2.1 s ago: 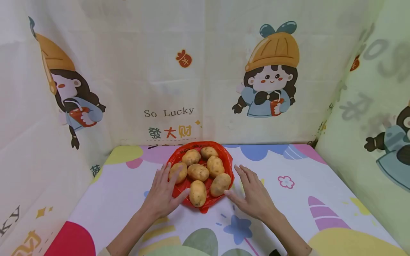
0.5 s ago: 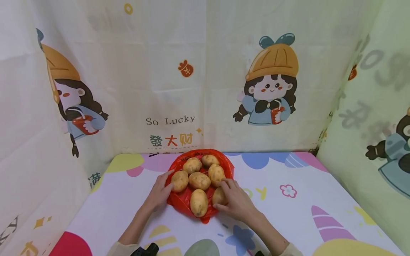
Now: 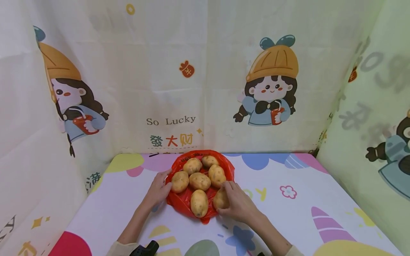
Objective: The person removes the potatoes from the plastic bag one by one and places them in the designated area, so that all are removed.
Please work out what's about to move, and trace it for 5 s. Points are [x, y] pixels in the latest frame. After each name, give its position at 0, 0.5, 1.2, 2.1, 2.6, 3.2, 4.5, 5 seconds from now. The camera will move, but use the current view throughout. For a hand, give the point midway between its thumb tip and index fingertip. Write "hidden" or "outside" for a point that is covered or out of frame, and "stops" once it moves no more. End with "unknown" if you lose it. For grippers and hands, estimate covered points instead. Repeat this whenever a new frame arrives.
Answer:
yellow-brown potato: [222, 198] [222, 197] [228, 189] [246, 181] [246, 179] [244, 178] [251, 175] [251, 175]
right hand: [219, 202] [221, 203] [228, 196] [249, 188] [247, 185] [243, 181] [244, 180] [232, 180]

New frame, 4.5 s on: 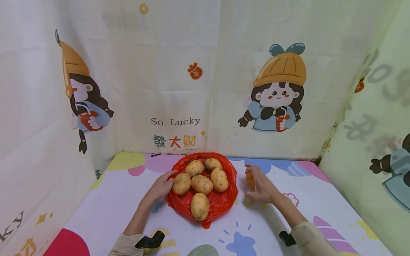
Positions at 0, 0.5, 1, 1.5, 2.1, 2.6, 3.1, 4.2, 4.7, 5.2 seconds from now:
yellow-brown potato: [219, 180] [219, 180] [220, 180] [220, 180] [222, 179] [224, 178] [228, 177] [250, 168] [264, 165] [273, 167]
right hand: [247, 185] [235, 185] [224, 184] [219, 183] [221, 182] [224, 181] [228, 180] [252, 172] [267, 169] [275, 169]

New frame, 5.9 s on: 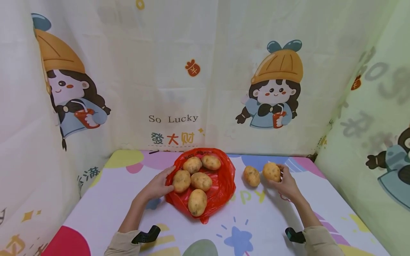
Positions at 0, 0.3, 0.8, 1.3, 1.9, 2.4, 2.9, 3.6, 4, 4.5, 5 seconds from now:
right hand: [275, 175] [274, 177] [274, 179] [274, 178] [272, 170] [256, 165] [239, 167] [216, 175] [209, 178] [202, 180] [198, 181]

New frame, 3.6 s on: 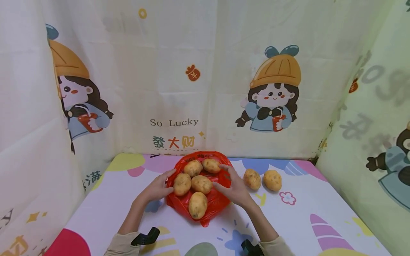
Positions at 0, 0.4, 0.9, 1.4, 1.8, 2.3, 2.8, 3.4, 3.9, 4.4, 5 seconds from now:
yellow-brown potato: [202, 184] [202, 184] [201, 184] [201, 184] [201, 184] [203, 182] [212, 178] [232, 168] [257, 155] [294, 151] [302, 156]
right hand: [216, 176] [209, 180] [202, 182] [198, 183] [197, 184] [200, 183] [210, 178] [232, 167] [262, 155] [301, 150] [308, 155]

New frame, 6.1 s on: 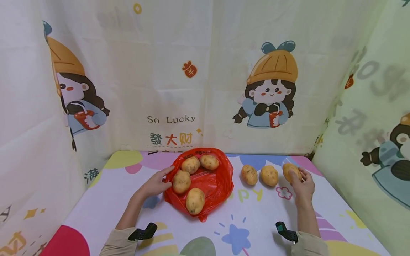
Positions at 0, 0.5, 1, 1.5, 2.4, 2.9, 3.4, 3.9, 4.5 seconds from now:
yellow-brown potato: [292, 174] [291, 178] [288, 180] stops
right hand: [298, 170] [296, 174] [296, 176] [297, 169] [272, 153] [238, 159] [206, 175] [191, 192] [190, 196]

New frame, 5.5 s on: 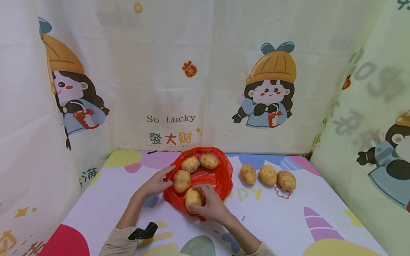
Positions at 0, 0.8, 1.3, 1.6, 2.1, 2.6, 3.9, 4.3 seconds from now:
yellow-brown potato: [195, 201] [206, 187] [222, 181] [234, 181] [248, 186] [254, 190] [255, 196] [252, 197]
right hand: [189, 200] [202, 187] [219, 181] [232, 181] [245, 185] [251, 191] [252, 198] [251, 196]

